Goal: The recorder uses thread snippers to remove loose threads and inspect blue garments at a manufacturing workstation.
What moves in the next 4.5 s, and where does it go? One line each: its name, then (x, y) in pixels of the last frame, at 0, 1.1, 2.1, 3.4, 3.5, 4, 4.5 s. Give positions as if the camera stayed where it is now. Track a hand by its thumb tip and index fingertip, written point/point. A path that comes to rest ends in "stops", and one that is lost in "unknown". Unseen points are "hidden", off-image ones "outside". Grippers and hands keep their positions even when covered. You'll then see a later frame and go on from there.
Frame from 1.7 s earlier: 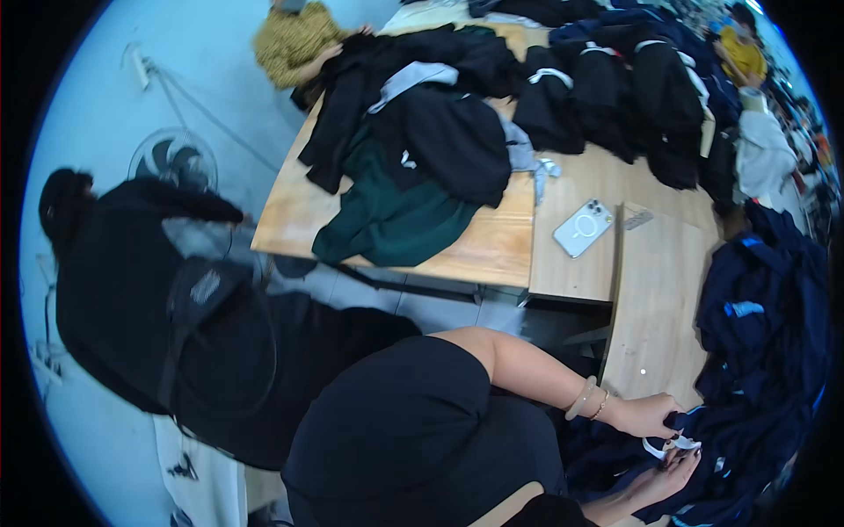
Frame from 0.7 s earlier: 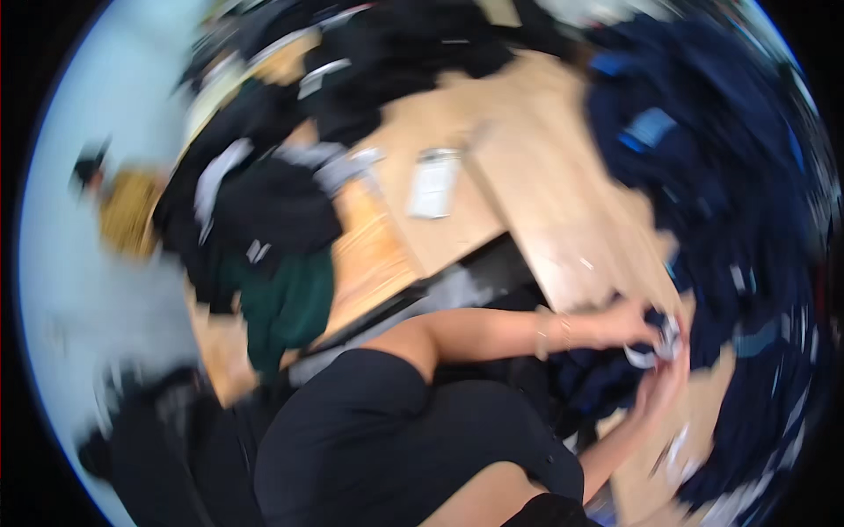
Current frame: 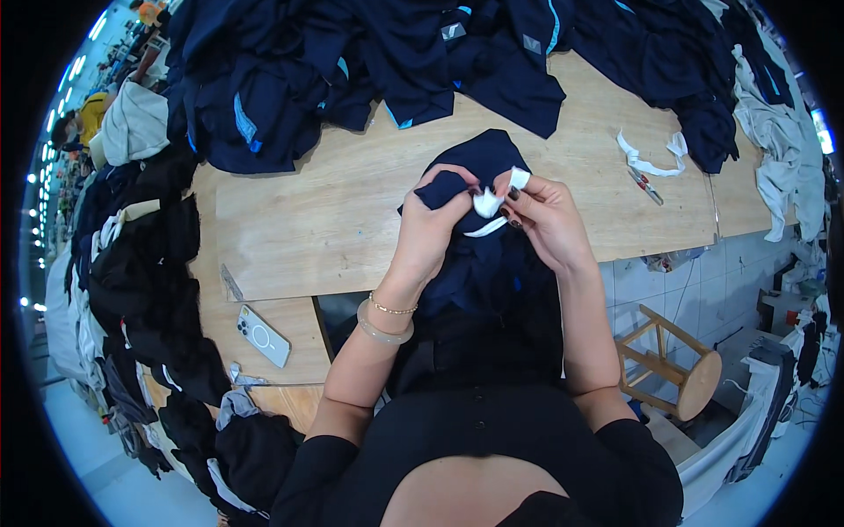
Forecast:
white fabric strip: (489, 204) (486, 182) (499, 248) (485, 216) stops
left hand: (480, 199)/(480, 184) (453, 184)/(457, 185) (436, 225)/(448, 236) (475, 231)/(479, 209) (475, 230)/(482, 204) (470, 219)/(474, 207) (473, 221)/(478, 221)
right hand: (504, 194)/(494, 190) (512, 185)/(519, 183) (563, 215)/(564, 220) (504, 197)/(506, 195) (503, 195)/(506, 192) (490, 209)/(498, 192) (494, 230)/(500, 223)

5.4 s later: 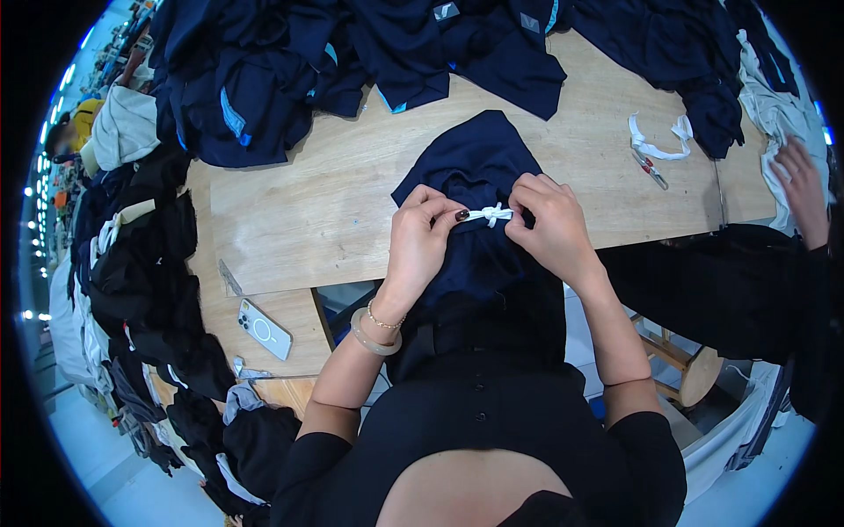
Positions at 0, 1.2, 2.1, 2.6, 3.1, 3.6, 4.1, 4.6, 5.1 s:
navy shorts with blue trim: (480, 227) outside outside outside (790, 134) (633, 158) (653, 155) (692, 127) outside
white fabric strip: (491, 213) hidden outside hidden hidden (693, 102) (722, 122) (771, 141) outside
left hand: (459, 215)/(462, 208) (367, 224)/(361, 203) (445, 191)/(427, 155) (445, 191)/(427, 156) (437, 191)/(418, 158) unknown

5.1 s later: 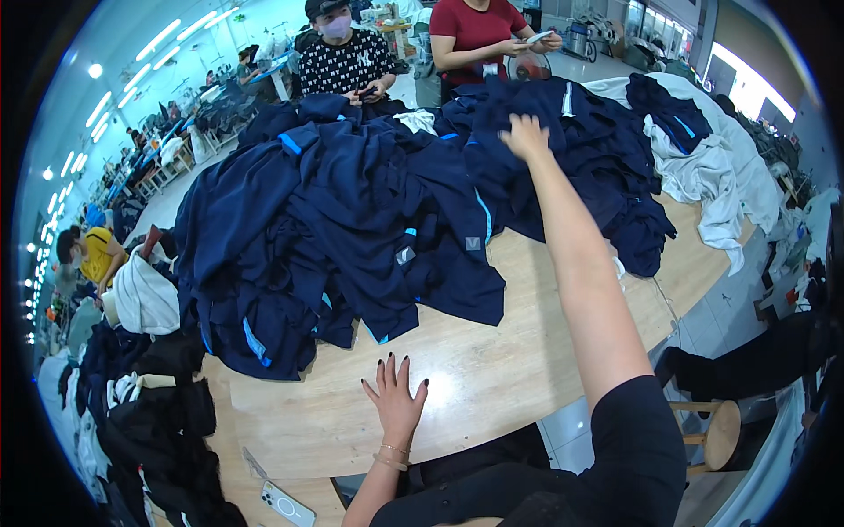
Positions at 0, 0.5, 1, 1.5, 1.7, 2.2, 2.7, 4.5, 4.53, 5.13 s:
navy shorts with blue trim: (514, 112) (503, 127) hidden hidden hidden hidden hidden hidden hidden hidden
white fabric strip: (569, 141) (506, 95) hidden hidden hidden hidden hidden hidden hidden hidden
red-handled thread snippers: (594, 326) (594, 326) (584, 321) (552, 315) (554, 315) (574, 292) (547, 117) (754, 487) (756, 482) (684, 355)
small white handheld device: (538, 37) (538, 37) (538, 37) (538, 37) (538, 37) (538, 37) (568, 106) (768, 468) (769, 463) hidden
right hand: (504, 136)/(516, 115) (501, 219)/(509, 197) (594, 317)/(600, 310) (553, 325)/(559, 318) (549, 323)/(558, 312) (570, 286)/(565, 288) (558, 90)/(547, 91) unknown

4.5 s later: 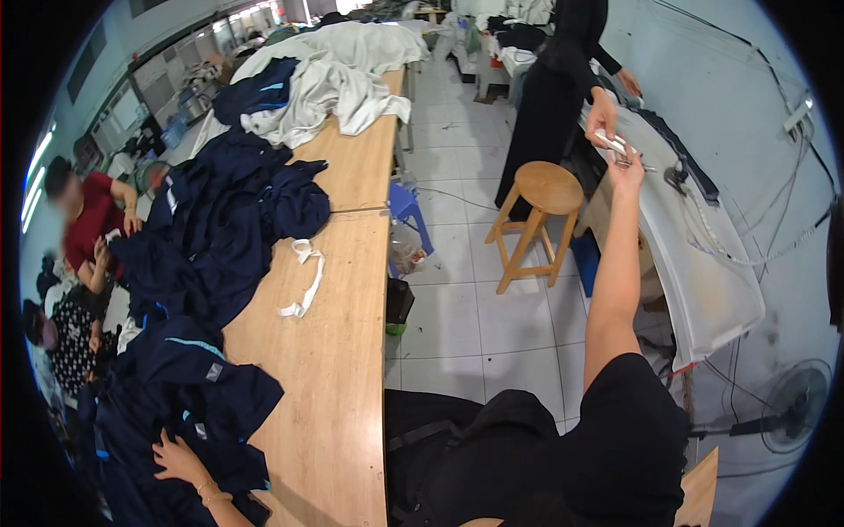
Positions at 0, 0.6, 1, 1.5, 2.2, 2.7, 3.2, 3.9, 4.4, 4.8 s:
red-handled thread snippers: (622, 162) (402, 221) (256, 346) (236, 382) (158, 406) (156, 380) (156, 353) (232, 416) (207, 399) (149, 461)
navy shorts with blue trim: hidden (146, 419) hidden outside (184, 496) (236, 521) (272, 466) (298, 494) (300, 484) (265, 493)
left hand: (174, 446)/(158, 435) (147, 416)/(132, 422) unknown
right hand: (633, 149)/(621, 139) (388, 232)/(380, 231) (252, 366)/(234, 362) (230, 401)/(207, 396) (160, 419)/(158, 422) (221, 388)/(223, 390) (162, 391)/(168, 398) (244, 439)/(244, 444) (222, 433)/(233, 431) (168, 487)/(174, 484)

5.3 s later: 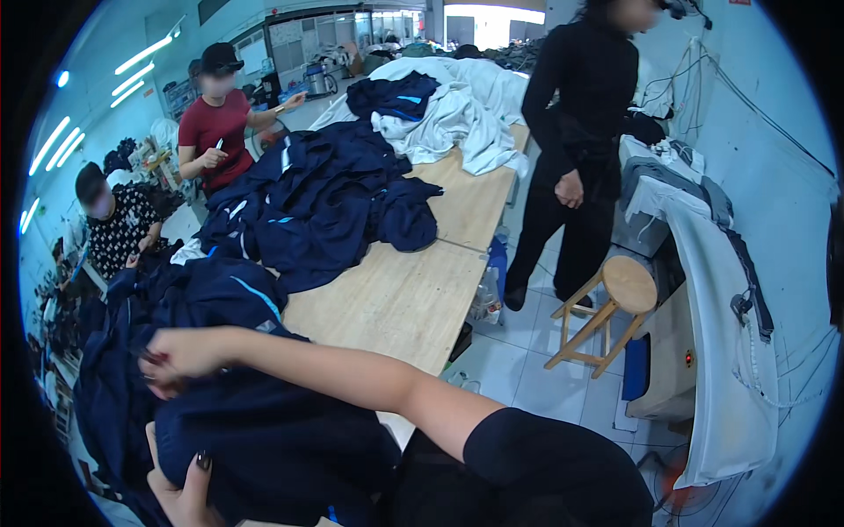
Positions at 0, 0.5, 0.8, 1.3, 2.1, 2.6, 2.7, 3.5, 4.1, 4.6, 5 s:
red-handled thread snippers: (150, 357) (264, 401) (295, 388) (309, 424) (424, 364) (413, 360) (411, 365) (399, 351) (407, 351) (374, 375) (340, 450)
navy shorts with blue trim: (270, 448) (305, 466) (335, 452) (340, 453) (332, 461) (343, 462) (342, 462) (325, 449) (325, 465) (332, 465) (318, 469)
left hand: (196, 458)/(184, 439) (246, 453)/(237, 437) (276, 443)/(272, 439) (295, 454)/(294, 453) (283, 507)/(278, 502) outside/(296, 523) outside/(289, 519) (277, 514)/(271, 512) (243, 514)/(242, 506) (306, 480)/(302, 476) (322, 492)/(319, 488)
right hand: (157, 384)/(166, 386) (251, 425)/(258, 431) (293, 407)/(297, 404) (302, 449)/(305, 444) (417, 369)/(420, 367) (421, 364)/(422, 363) (418, 367)/(419, 367) (404, 356)/(407, 354) (411, 355)/(413, 353) (377, 382)/(377, 380) (342, 461)/(334, 446)

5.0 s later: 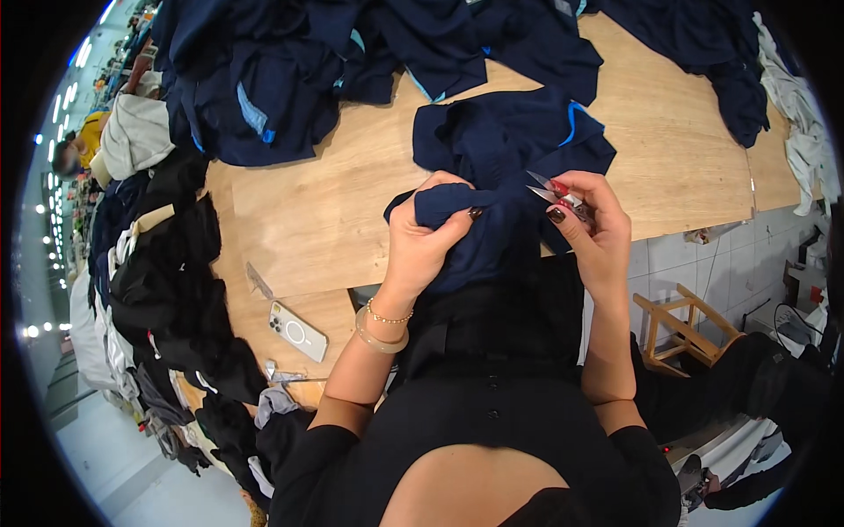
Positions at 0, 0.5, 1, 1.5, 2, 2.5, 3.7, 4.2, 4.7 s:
red-handled thread snippers: (559, 195) (538, 211) (516, 210) (513, 209) (639, 119) outside hidden hidden hidden
navy shorts with blue trim: (501, 184) (498, 186) (499, 183) (497, 179) (495, 184) (420, 143) (595, 89) (516, 39) (488, 176)
left hand: (471, 214)/(476, 207) (477, 232)/(483, 223) (470, 237)/(481, 223) (465, 235)/(475, 227) (420, 172)/(431, 154) outside outside unknown
right hand: (545, 208)/(556, 183) (533, 223)/(539, 201) (511, 226)/(517, 202) (509, 223)/(514, 200) (583, 115)/(578, 119) outside unknown

